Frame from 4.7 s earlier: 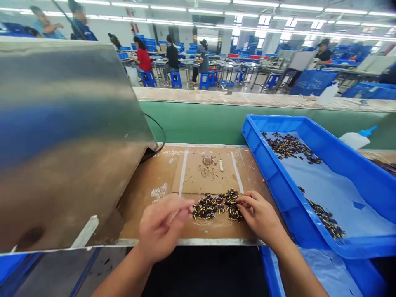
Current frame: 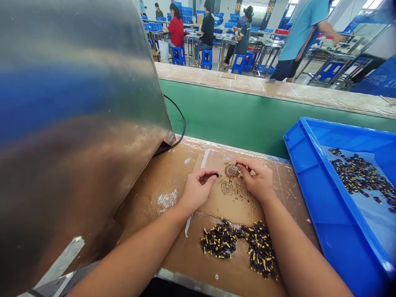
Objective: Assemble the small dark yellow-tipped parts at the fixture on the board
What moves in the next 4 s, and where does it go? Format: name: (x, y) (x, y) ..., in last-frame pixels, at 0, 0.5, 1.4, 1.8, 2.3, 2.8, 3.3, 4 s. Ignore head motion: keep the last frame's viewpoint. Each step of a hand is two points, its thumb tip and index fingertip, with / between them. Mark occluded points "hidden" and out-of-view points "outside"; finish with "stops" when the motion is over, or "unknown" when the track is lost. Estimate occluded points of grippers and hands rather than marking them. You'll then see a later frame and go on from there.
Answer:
small dark yellow-tipped part: (237, 164) (236, 165) (237, 164) (246, 161) (237, 196) (235, 199) stops
small dark plastic cap: (217, 175) (218, 176) (217, 174) (215, 173) (224, 185) (225, 188) (227, 193) (230, 196)
left hand: (217, 177)/(218, 172) (218, 177)/(219, 173) (217, 176)/(218, 173) (217, 173)/(215, 173) (227, 188)/(224, 185) (225, 191)/(223, 191) (227, 196)/(224, 193) (228, 198)/(226, 197)
right hand: (240, 166)/(236, 162) (240, 166)/(235, 162) (245, 165)/(242, 162) (250, 164)/(249, 162) (240, 200)/(238, 191) (238, 206)/(238, 195) (236, 206)/(233, 198) (238, 207)/(234, 200)

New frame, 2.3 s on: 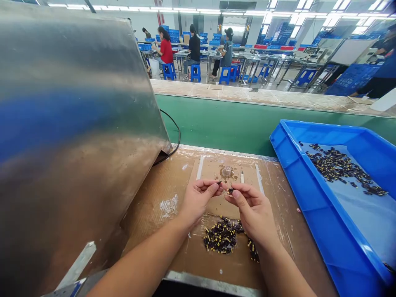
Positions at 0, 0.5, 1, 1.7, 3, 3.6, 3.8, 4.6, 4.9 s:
small dark yellow-tipped part: (230, 191) (229, 193) (227, 193) (227, 195) (253, 203) outside hidden hidden hidden
small dark plastic cap: (219, 183) (220, 185) (222, 188) (224, 192) (253, 203) outside hidden hidden hidden
left hand: (221, 185)/(219, 183) (220, 187)/(218, 187) (222, 191)/(219, 189) (223, 194)/(222, 193) (226, 205)/(231, 193) unknown
right hand: (233, 193)/(232, 186) (232, 199)/(231, 189) (231, 199)/(227, 192) (232, 200)/(228, 194) (258, 212)/(254, 206) outside (313, 292)/(313, 296) (304, 284)/(306, 290) (305, 286)/(306, 292)

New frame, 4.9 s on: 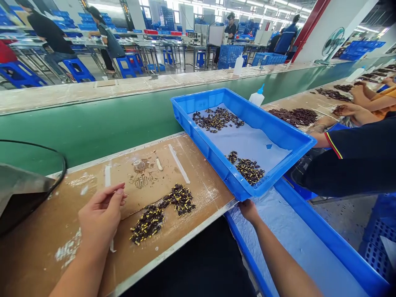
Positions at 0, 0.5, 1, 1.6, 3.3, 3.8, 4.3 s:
small dark yellow-tipped part: hidden hidden hidden hidden hidden (143, 156) (160, 159)
left hand: (124, 191)/(121, 184) (123, 191)/(122, 184) (123, 190)/(123, 185) (119, 190)/(120, 185) outside unknown
right hand: (235, 201)/(237, 203) (235, 201)/(237, 203) (235, 201)/(237, 204) (239, 211)/(237, 210) unknown

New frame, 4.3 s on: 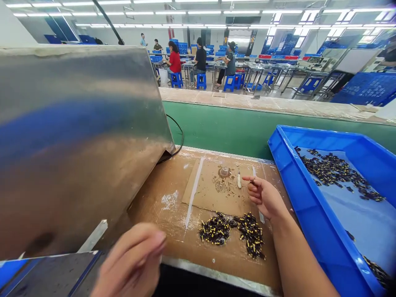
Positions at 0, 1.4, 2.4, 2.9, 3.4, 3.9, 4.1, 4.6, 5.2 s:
small dark yellow-tipped part: (252, 181) (226, 165) (233, 159) (233, 160) (227, 183) (233, 186) (230, 186) (221, 186) (219, 186)
small dark plastic cap: hidden (210, 175) (210, 174) (207, 172) (214, 178) (221, 185) (219, 183) (214, 179) (215, 181)
left hand: (162, 240)/(164, 235) (210, 175)/(212, 172) (210, 175)/(212, 172) (208, 171)/(207, 172) (216, 179)/(215, 179) (214, 191)/(223, 184) (216, 188)/(220, 182) (214, 178)/(213, 179) (215, 181)/(215, 182)
right hand: (249, 181)/(244, 177) (229, 166)/(225, 163) (235, 162)/(233, 158) (235, 161)/(235, 160) (230, 182)/(232, 182) (235, 183)/(236, 182) (233, 183)/(231, 182) (222, 193)/(222, 187) (222, 193)/(220, 186)

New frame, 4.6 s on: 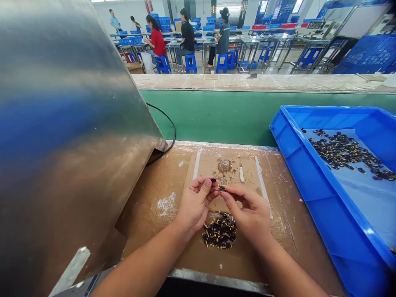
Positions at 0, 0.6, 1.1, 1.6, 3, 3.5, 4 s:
small dark yellow-tipped part: (222, 188) (220, 189) (219, 188) (222, 188) outside hidden hidden
small dark plastic cap: (213, 180) (215, 183) (216, 185) (220, 185) outside hidden hidden
left hand: (213, 180)/(212, 180) (214, 184)/(215, 183) (215, 185)/(216, 184) (221, 189)/(222, 185) (221, 193)/(219, 182) (220, 193)/(216, 181) (221, 190)/(218, 181)
right hand: (224, 196)/(223, 190) (223, 196)/(221, 189) (223, 195)/(219, 190) (226, 194)/(221, 190) outside (311, 268)/(315, 268) (321, 279)/(324, 280)

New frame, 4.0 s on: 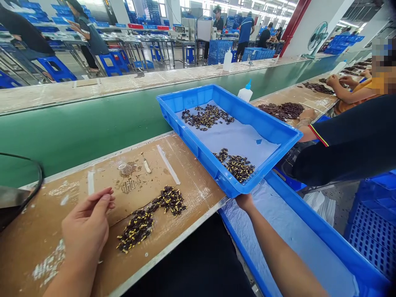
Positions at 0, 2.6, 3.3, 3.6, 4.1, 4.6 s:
small dark yellow-tipped part: hidden (116, 164) (109, 161) (99, 170) (108, 197) (100, 203)
small dark plastic cap: hidden outside (74, 192) (72, 194) (96, 192) (93, 194)
left hand: (113, 195)/(107, 189) outside (68, 193)/(83, 192) (64, 196)/(79, 194) (99, 197)/(101, 192) (93, 195)/(98, 196)
right hand: (231, 195)/(234, 193) (117, 164)/(116, 163) (111, 158)/(114, 158) (96, 169)/(103, 166) (109, 192)/(111, 193) (107, 198)/(101, 199)

